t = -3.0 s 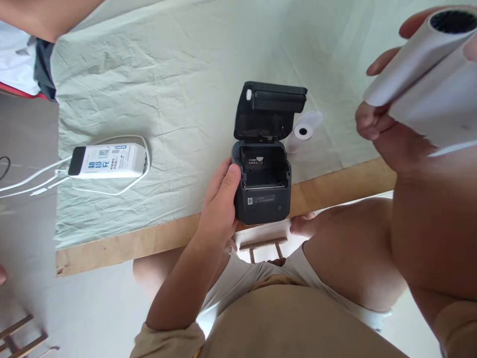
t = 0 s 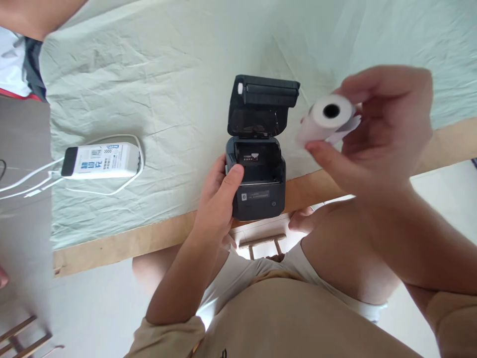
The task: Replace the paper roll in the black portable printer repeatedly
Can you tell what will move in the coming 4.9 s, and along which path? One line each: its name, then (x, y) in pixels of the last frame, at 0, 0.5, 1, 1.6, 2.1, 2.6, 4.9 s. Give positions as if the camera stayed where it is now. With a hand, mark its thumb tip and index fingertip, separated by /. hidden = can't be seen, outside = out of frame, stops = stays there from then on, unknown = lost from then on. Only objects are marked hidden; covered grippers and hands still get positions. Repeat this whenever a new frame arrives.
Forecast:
thick paper roll with small core: (325, 119) (259, 166) (258, 173) hidden hidden hidden (301, 120)
left hand: (243, 156)/(244, 159) (243, 157)/(244, 159) (265, 185)/(231, 142) (261, 189)/(233, 144) (264, 191)/(234, 143) (239, 161)/(248, 153) (233, 154)/(244, 168)
right hand: (293, 149)/(312, 96) (276, 162)/(272, 175) (287, 151)/(288, 110) (268, 184)/(263, 146) (270, 177)/(264, 145) (266, 179)/(259, 135) (337, 110)/(343, 64)

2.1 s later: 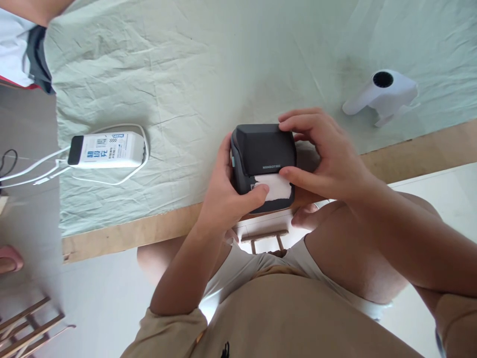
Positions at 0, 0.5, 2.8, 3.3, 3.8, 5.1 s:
thin paper roll with wide black core: (372, 92) (372, 92) (372, 92) (364, 92) (294, 143) hidden
left hand: (272, 183)/(241, 134) (248, 150)/(256, 143) (241, 143)/(252, 159) (244, 143)/(254, 156) (253, 147)/(255, 155) (266, 176)/(249, 143)
right hand: (279, 169)/(274, 134) (274, 172)/(269, 124) (355, 99)/(367, 45) (346, 115)/(357, 79) (290, 162)/(292, 134) (279, 168)/(274, 127)

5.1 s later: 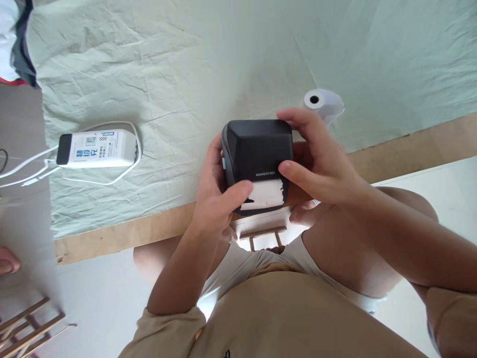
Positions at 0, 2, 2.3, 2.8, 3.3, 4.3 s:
thin paper roll with wide black core: hidden hidden (380, 85) (358, 86) stops
thick paper roll with small core: (315, 103) (315, 103) (315, 103) (315, 103) (304, 126) (308, 129)
left hand: (261, 175)/(244, 140) (224, 136)/(240, 151) (227, 130)/(240, 148) (220, 134)/(240, 145) (220, 137)/(241, 147) (225, 135)/(243, 151)

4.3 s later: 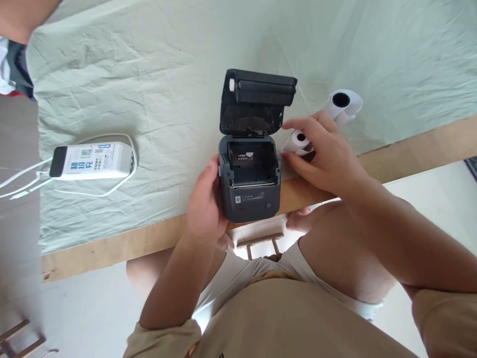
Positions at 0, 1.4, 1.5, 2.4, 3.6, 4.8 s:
thick paper roll with small core: (297, 142) (254, 180) (255, 181) hidden (256, 172) (290, 135)
left hand: (220, 149)/(237, 163) (258, 180)/(235, 148) (259, 181)/(236, 148) (233, 156)/(238, 151) (224, 152)/(239, 157) (217, 152)/(236, 159)
right hand: (286, 155)/(278, 127) (285, 157)/(293, 125) (280, 157)/(289, 103) (261, 174)/(249, 139) (268, 148)/(263, 156) (288, 149)/(283, 128)

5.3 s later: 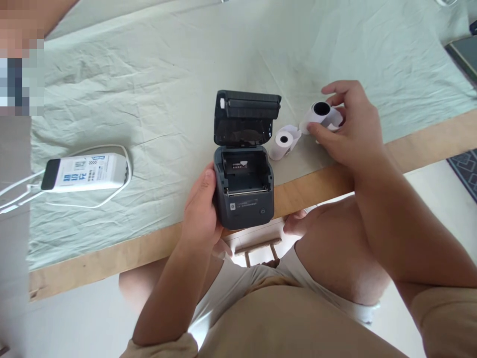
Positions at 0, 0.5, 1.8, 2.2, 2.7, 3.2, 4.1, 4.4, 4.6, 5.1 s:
thin paper roll with wide black core: (318, 116) (275, 159) (249, 188) hidden hidden hidden (245, 179) (311, 147) (353, 108) (336, 118)
left hand: (212, 160)/(228, 166) (233, 167)/(235, 162) (252, 187)/(228, 153) (254, 191)/(227, 156) (238, 171)/(232, 162) (200, 156)/(223, 170) (225, 166)/(236, 172) (218, 163)/(227, 165) (219, 160)/(227, 166) (218, 160)/(231, 168)
right hand: (306, 129)/(312, 100) (285, 164)/(276, 129) (276, 157)/(275, 131) (264, 179)/(286, 183) (253, 180)/(285, 177) (254, 188)/(283, 178) (250, 176)/(248, 171) (300, 138)/(304, 115) (350, 94)/(350, 94) (306, 133)/(323, 113)

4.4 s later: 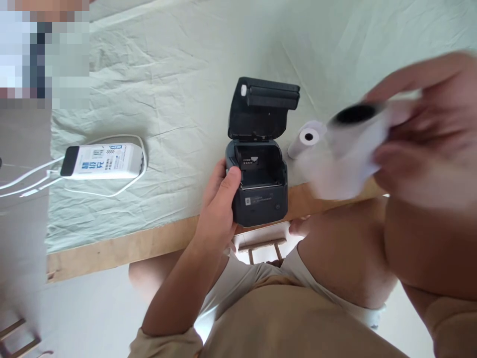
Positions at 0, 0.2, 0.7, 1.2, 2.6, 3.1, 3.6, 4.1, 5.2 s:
thin paper roll with wide black core: (350, 144) (390, 105) (363, 116) (347, 116) stops
thick paper roll with small core: (305, 140) (305, 140) (305, 140) (305, 140) (309, 146) (322, 141) (264, 169) (263, 186) hidden
left hand: (239, 157)/(244, 160) (240, 155)/(245, 161) (239, 155)/(248, 164) (241, 156)/(246, 159) (244, 159)/(248, 155) (249, 161)/(248, 160) (250, 162)/(248, 160) (266, 185)/(247, 158) (256, 170)/(247, 161)
right hand: (334, 135)/(341, 109) (389, 89)/(385, 90) (326, 131)/(348, 110) (341, 130)/(354, 105) (305, 161)/(285, 133) (304, 161)/(313, 127) (280, 166)/(272, 175) (282, 199)/(285, 197) (272, 178)/(262, 141)

